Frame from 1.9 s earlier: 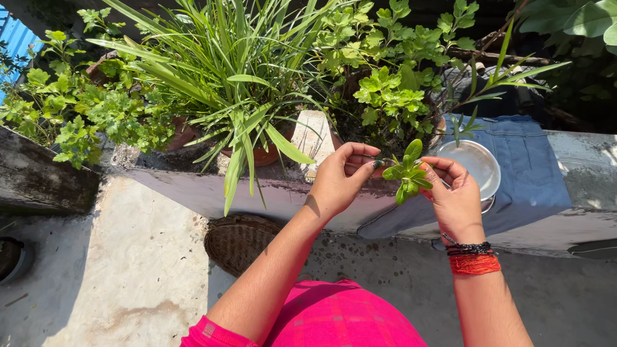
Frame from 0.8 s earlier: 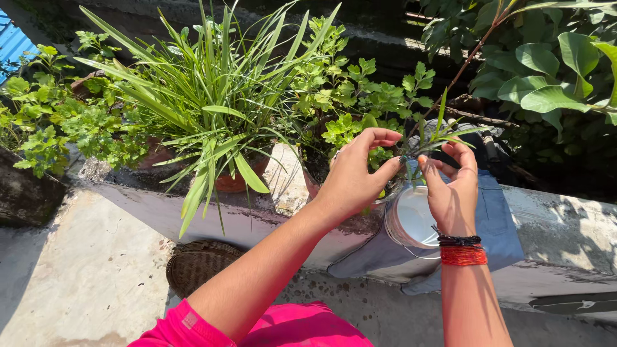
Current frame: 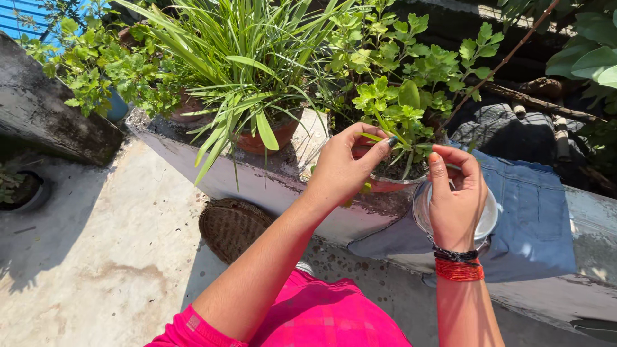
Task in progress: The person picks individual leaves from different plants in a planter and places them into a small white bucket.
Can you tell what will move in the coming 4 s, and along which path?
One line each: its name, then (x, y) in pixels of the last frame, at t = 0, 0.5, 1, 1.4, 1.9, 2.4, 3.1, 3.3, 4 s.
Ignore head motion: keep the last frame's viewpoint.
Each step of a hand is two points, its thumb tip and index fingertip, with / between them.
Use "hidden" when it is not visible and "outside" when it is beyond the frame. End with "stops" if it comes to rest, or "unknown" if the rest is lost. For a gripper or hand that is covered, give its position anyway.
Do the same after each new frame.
left hand: (386, 146)/(383, 141) (381, 159)/(381, 155) (386, 171)/(386, 163) (403, 200)/(401, 190) (397, 197)/(396, 190) (395, 192)/(389, 185) (398, 183)/(403, 156) (395, 183)/(399, 159) (351, 156)/(350, 133)
right hand: (432, 158)/(437, 151) (423, 159)/(427, 153) (436, 170)/(435, 162) (419, 160)/(427, 155) (458, 160)/(445, 160) (447, 159)/(433, 159) (446, 160)/(431, 161) (443, 160)/(429, 160) (456, 176)/(463, 169)

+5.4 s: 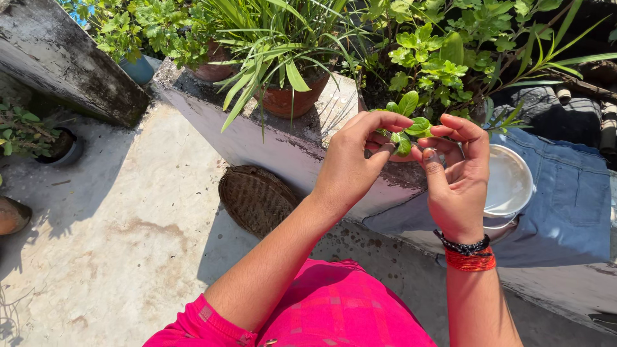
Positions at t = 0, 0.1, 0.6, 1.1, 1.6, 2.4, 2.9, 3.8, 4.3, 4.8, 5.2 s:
small white plastic bucket: (497, 185) (497, 185) (497, 185) (497, 185) (497, 185) (497, 185) (497, 185) (497, 185) (497, 185) (497, 185) (537, 153)
left hand: (388, 145)/(405, 122) (389, 145)/(405, 122) (384, 145)/(400, 122) (386, 148)/(399, 105) (370, 149)/(391, 108) (352, 136)/(371, 99) (282, 134)/(282, 113) (238, 131)/(238, 122) (321, 163)/(323, 163) (449, 205)/(447, 199) (440, 214)/(434, 206)
right hand: (422, 155)/(445, 120) (421, 155)/(446, 121) (416, 152)/(454, 118) (419, 124)/(433, 103) (437, 135)/(449, 119) (418, 134)/(414, 116) (309, 124)/(297, 92) (300, 123)/(306, 110) (321, 131)/(313, 110) (463, 207)/(487, 192) (471, 218)/(472, 210)

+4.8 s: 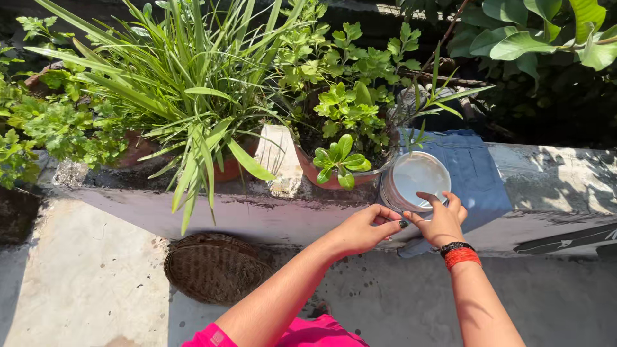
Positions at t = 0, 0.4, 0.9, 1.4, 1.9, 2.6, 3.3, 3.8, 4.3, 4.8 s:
small white plastic bucket: (415, 183) (415, 192) (402, 206) (350, 145) (98, 13) outside (36, 45) (34, 30) (39, 4) outside
left hand: (400, 227)/(395, 219) (394, 234)/(385, 225) (381, 239)/(360, 220) (266, 225)/(250, 211) (56, 106)/outside outside outside (20, 58)/outside (92, 81)/(30, 75) outside
right hand: (407, 216)/(420, 196) (417, 223)/(415, 215) (407, 258)/(404, 251) (314, 248)/(305, 246) (218, 57)/(198, 62) outside/(104, 3) outside (162, 3)/(162, 4) (114, 17)/(100, 19) outside

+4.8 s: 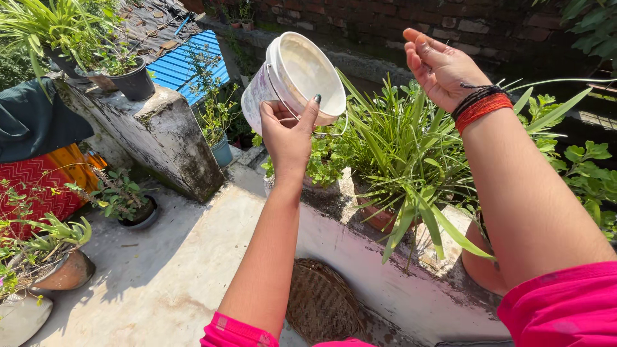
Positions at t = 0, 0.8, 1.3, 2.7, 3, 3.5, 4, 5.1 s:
small white plastic bucket: (293, 87) (324, 105) (365, 88) outside (606, 344) (591, 344) stops
left hand: (319, 99)/(292, 107) (333, 121)/(311, 123) (358, 104)/(342, 104) outside outside outside outside (358, 210)/(359, 203)
right hand: (414, 52)/(400, 48) (435, 90)/(432, 78) (406, 127)/(380, 97) outside outside outside outside (388, 227)/(392, 215)

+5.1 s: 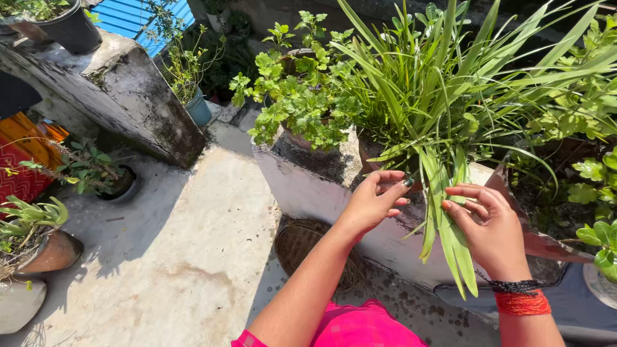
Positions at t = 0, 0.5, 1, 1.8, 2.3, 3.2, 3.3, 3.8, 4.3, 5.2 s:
left hand: (405, 187)/(400, 176) (423, 219)/(421, 198) (421, 212)/(425, 193) (403, 193)/(401, 173) (426, 198)/(419, 163) (389, 188)/(391, 171) (384, 185)/(386, 169) (424, 219)/(422, 200) (414, 145)/(411, 122) (370, 129)/(373, 121)
right hand: (448, 206)/(450, 191) (461, 229)/(476, 204) (452, 215)/(448, 205) (447, 222)/(459, 183) (441, 216)/(439, 186) (455, 217)/(458, 206) (466, 217)/(466, 207) (418, 204)/(403, 171) (438, 191)/(417, 190) (448, 163)/(465, 132)

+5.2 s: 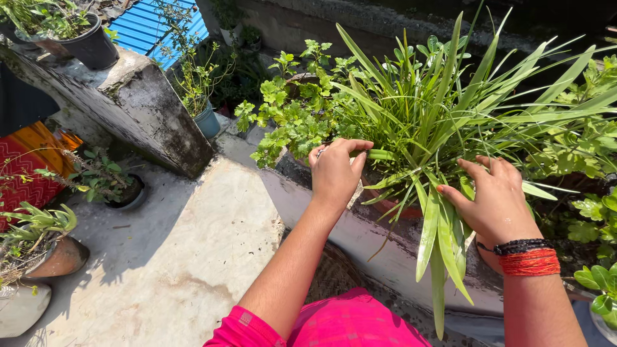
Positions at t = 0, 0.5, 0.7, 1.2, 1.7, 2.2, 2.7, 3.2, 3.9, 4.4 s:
left hand: (365, 153)/(368, 144) (364, 156)/(353, 125) (353, 155)/(346, 133) (372, 169)/(370, 158) (391, 201)/(385, 181) (377, 203)/(371, 174) (385, 192)/(376, 182) (383, 191)/(376, 187) (378, 199)/(375, 204) (376, 188)/(375, 191)
right hand: (443, 190)/(461, 159) (371, 161)/(369, 122) (364, 184)/(360, 156) (398, 199)/(392, 180) (431, 216)/(423, 197) (405, 221)/(412, 183) (404, 223)/(404, 194) (403, 225)/(404, 197) (407, 227)/(407, 198) (404, 226)/(411, 196)

